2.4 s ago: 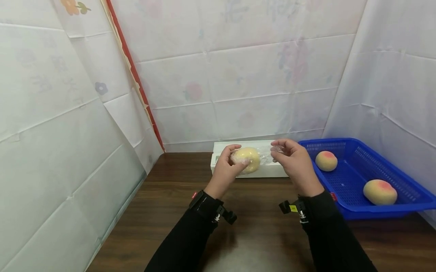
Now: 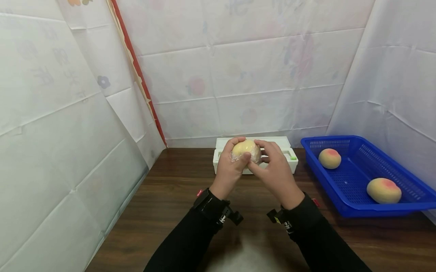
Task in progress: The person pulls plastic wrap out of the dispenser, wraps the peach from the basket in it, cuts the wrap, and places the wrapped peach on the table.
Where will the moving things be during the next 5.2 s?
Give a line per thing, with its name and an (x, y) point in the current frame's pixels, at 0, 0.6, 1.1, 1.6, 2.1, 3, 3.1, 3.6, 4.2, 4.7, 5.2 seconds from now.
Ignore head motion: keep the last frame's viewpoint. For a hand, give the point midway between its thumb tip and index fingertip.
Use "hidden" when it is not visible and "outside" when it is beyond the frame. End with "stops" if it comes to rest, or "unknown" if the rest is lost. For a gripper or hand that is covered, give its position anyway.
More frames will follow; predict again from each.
peach in clear plastic wrap: (246, 153) (245, 152) (238, 154) (243, 156) (244, 158) (248, 163) (248, 163) (250, 161) (242, 163) (238, 161) (238, 154)
left hand: (243, 145) (231, 137) (226, 139) (229, 141) (231, 144) (236, 153) (236, 154) (236, 154) (229, 150) (226, 144) (224, 140)
right hand: (244, 151) (244, 156) (240, 153) (238, 149) (236, 153) (232, 157) (231, 159) (234, 156) (231, 158) (235, 155) (238, 153)

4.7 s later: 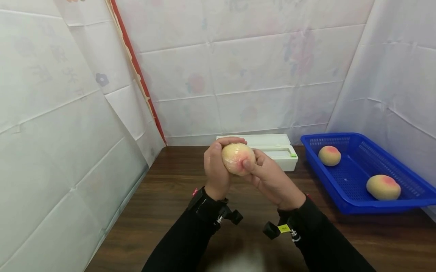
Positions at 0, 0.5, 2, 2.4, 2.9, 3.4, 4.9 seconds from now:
peach in clear plastic wrap: (238, 159) (238, 152) (254, 150) (255, 149) (256, 145) (257, 145) (257, 175)
left hand: (226, 142) (224, 138) (247, 153) (244, 149) (242, 147) (240, 145) (252, 171)
right hand: (235, 153) (238, 151) (254, 150) (257, 150) (262, 144) (263, 144) (252, 169)

